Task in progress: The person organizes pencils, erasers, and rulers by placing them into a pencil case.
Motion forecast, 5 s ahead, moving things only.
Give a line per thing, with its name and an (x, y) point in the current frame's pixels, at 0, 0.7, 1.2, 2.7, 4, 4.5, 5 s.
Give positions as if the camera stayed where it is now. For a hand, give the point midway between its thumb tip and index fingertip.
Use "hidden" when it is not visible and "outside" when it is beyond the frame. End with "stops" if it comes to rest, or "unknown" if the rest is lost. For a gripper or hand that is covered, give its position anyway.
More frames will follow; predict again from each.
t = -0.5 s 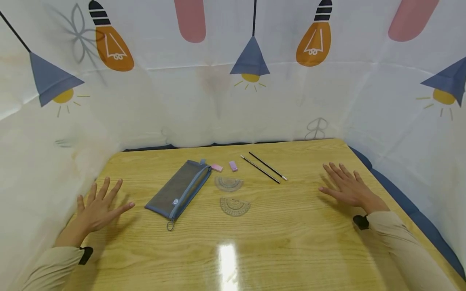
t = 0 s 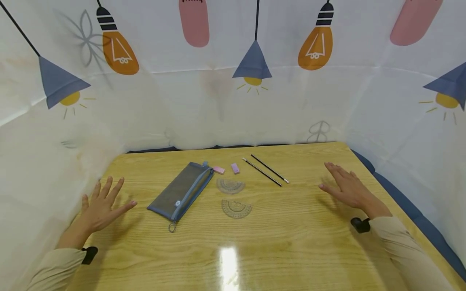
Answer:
left hand: (124, 191) (126, 187) (133, 184) (161, 192) (174, 203) (175, 207) (175, 207)
right hand: (327, 176) (322, 173) (311, 174) (260, 199) (236, 211) stops

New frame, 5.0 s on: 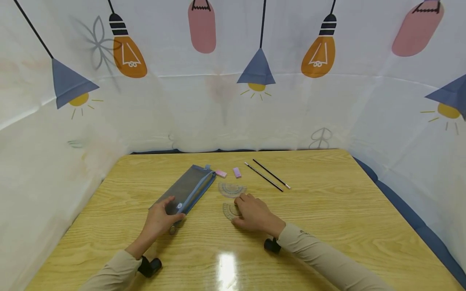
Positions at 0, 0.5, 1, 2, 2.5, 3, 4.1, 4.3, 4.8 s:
clear plastic protractor: (232, 212) (232, 211) (232, 212) (233, 210) (233, 210) (229, 208) (217, 199) (216, 198) (212, 193)
left hand: (177, 208) (176, 208) (177, 207) (176, 204) (175, 203) (172, 201) (171, 198) stops
right hand: (234, 215) (234, 216) (237, 217) (237, 215) (232, 212) (228, 211) (215, 202) (214, 201) (211, 195)

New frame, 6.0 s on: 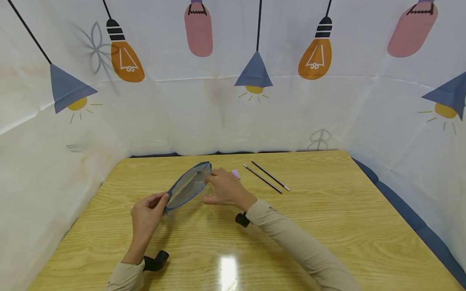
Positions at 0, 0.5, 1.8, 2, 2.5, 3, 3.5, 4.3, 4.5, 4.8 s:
clear plastic protractor: (202, 189) (197, 187) (193, 189) (193, 189) (192, 189) hidden hidden hidden hidden hidden
left hand: (166, 196) (166, 197) (167, 196) (167, 197) (166, 196) (166, 194) (168, 191) (166, 187) stops
right hand: (203, 193) (197, 191) (199, 196) (199, 198) (194, 195) (197, 192) (201, 190) (210, 180) (211, 179) (216, 176)

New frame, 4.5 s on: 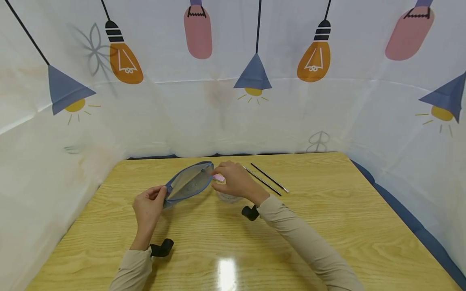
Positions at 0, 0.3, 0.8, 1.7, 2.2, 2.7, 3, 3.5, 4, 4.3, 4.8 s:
right hand: (211, 181) (216, 178) (222, 180) (227, 187) (228, 191) (230, 197) (231, 199) (230, 199) (230, 200) stops

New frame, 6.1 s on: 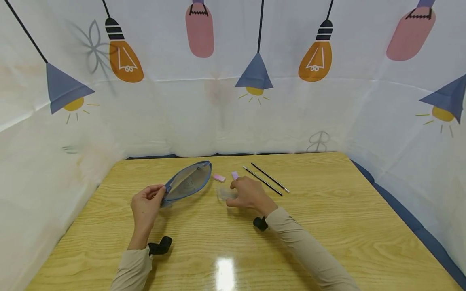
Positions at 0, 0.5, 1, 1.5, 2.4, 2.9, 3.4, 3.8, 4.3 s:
clear plastic protractor: (228, 194) (225, 191) (219, 189) (214, 189) (207, 188) (205, 187) (202, 186) (200, 185) (198, 184)
right hand: (229, 197) (225, 196) (219, 194) (215, 193) (207, 192) (206, 190) (203, 188) (202, 189) (200, 190)

